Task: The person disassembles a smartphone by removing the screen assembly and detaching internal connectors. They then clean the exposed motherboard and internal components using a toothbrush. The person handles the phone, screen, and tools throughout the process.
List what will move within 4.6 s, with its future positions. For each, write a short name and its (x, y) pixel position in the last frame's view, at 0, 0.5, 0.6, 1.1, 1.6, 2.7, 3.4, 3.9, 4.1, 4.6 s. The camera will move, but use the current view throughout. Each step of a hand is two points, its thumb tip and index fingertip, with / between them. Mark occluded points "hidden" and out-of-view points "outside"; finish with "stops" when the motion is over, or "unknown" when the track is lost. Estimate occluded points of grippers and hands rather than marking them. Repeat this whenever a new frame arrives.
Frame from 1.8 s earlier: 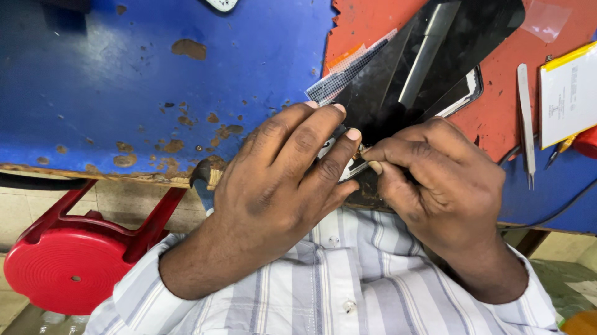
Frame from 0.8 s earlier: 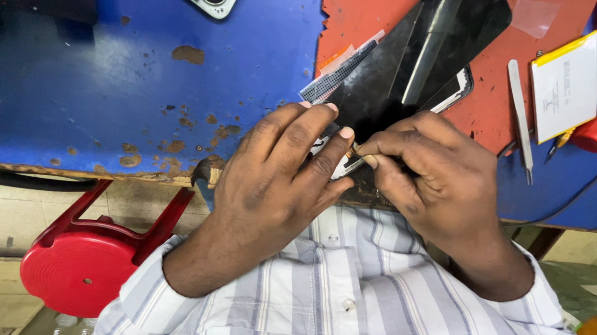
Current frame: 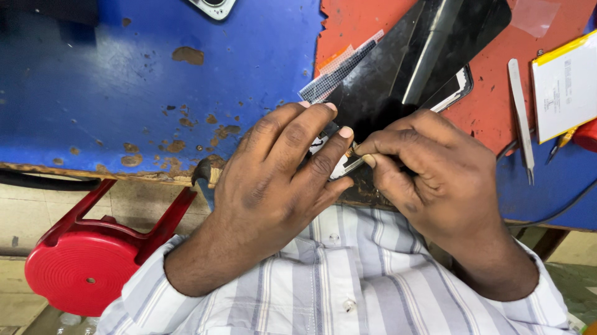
phone display panel with orange flex cable: (417, 61) (418, 62) (418, 62) (419, 62) (420, 61) (420, 63) (420, 64) (426, 53) (441, 47) (464, 41)
phone chassis with motherboard: (388, 108) (389, 108) (389, 108) (389, 109) (391, 108) (390, 110) (391, 111) (398, 107) (416, 92) (451, 63)
small metal blade: (354, 150) (355, 151) (356, 151) (357, 152) (355, 153) (358, 157) (370, 155) (499, 135) (495, 139) (535, 152)
left hand: (352, 189)/(346, 135) (353, 190)/(347, 136) (354, 189)/(349, 135) (354, 190)/(348, 136) (352, 189)/(346, 135) (354, 189)/(349, 135) (350, 192)/(347, 137) (379, 188)/(362, 97) (413, 164)/(414, 67) (407, 147)/(412, 37)
right hand: (372, 155)/(370, 142) (373, 156)/(370, 144) (372, 157)/(370, 145) (372, 157)/(371, 145) (370, 159)/(367, 146) (371, 161)/(370, 148) (384, 156)/(387, 144) (504, 134)/(520, 133) (487, 147)/(501, 139) (512, 153)/(543, 145)

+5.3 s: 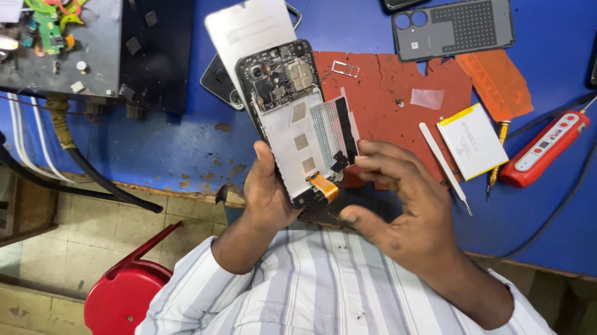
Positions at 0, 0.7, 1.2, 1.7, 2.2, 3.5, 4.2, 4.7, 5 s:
phone display panel with orange flex cable: (250, 33) (234, 76) (229, 94) (222, 103) (213, 108) (219, 99) (220, 105) stops
phone chassis with motherboard: (291, 123) (302, 132) (321, 125) (334, 125) (343, 126) (465, 104) (394, 154) (358, 174) (287, 158)
left hand: (258, 145)/(311, 126) (276, 162)/(296, 121) (270, 160)/(277, 120) (256, 159)/(257, 114) (245, 160)/(243, 112) (212, 128)/(190, 90) (302, 198)/(296, 122) (293, 199)/(317, 91) (252, 188)/(242, 92)
right hand: (341, 211)/(360, 157) (327, 206)/(383, 137) (343, 206)/(413, 150) (357, 209)/(437, 162) (378, 223)/(455, 166) (531, 173)/(468, 143) (475, 178)/(402, 153) (446, 169)/(383, 180) (481, 163)/(480, 155)

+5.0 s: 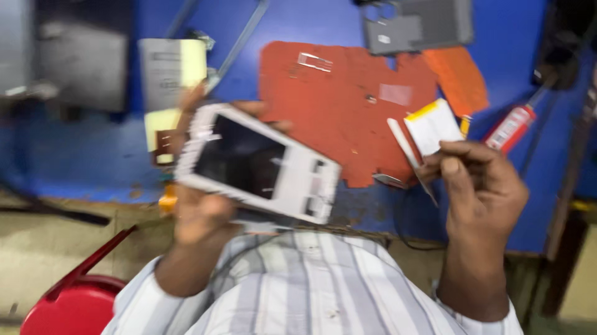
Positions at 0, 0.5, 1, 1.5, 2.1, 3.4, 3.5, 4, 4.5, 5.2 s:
phone chassis with motherboard: (258, 165) (276, 165) (305, 169) (329, 165) (312, 162) (356, 139) (353, 141) (352, 136) (342, 133) (354, 133)
small metal blade: (389, 181) (384, 182) (496, 167) (510, 176) stops
metal tweezers: (410, 158) (410, 158) (410, 158) (416, 158) (474, 148) stops
left hand: (222, 204)/(201, 89) (238, 206)/(223, 105) (278, 210)/(259, 107) (312, 220)/(273, 111) (296, 212)/(253, 110) (330, 157)/(304, 85) (331, 156)/(306, 86) (340, 165)/(309, 125) (344, 166)/(335, 170) (332, 162)/(324, 165)
right hand: (446, 159)/(445, 151) (394, 194)/(399, 176) (498, 174)/(506, 168) (408, 184)/(413, 168) (420, 189)/(414, 187) (428, 152)/(366, 141) (431, 156)/(372, 148) (405, 161)/(378, 142) (374, 163)/(361, 138) (383, 162)/(370, 138)

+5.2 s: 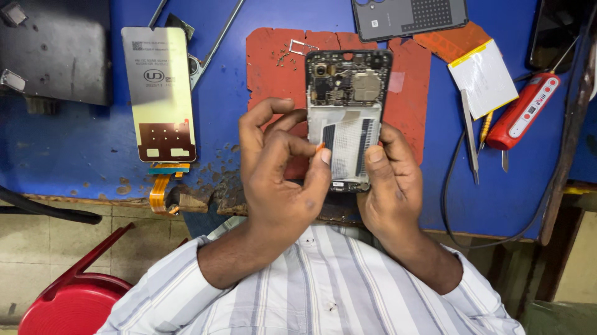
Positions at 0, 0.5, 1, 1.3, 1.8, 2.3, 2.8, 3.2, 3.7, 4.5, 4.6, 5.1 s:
phone chassis with motherboard: (345, 121) (346, 126) (338, 134) (336, 137) (335, 140) (332, 141) (328, 163) (328, 186) (343, 198) (339, 199) (338, 194) (330, 158)
left hand: (324, 151)/(315, 154) (340, 148)/(307, 118) (332, 153)/(323, 143) (327, 155)/(318, 149) (326, 158)/(318, 148) (323, 160)/(316, 150) (317, 167)/(319, 130) (275, 142)/(291, 128) (285, 157)/(294, 139) (285, 157)/(295, 141) (282, 156)/(293, 140) (272, 154)/(272, 129)
right hand: (375, 150)/(363, 126) (377, 155)/(365, 128) (364, 157)/(356, 137) (359, 158)/(356, 140) (356, 160)/(353, 141) (356, 162)/(353, 134) (351, 179)/(339, 143) (359, 199)/(347, 154) (379, 200)/(364, 160) (373, 206)/(362, 161) (366, 192)/(358, 147) (339, 194)/(335, 126)

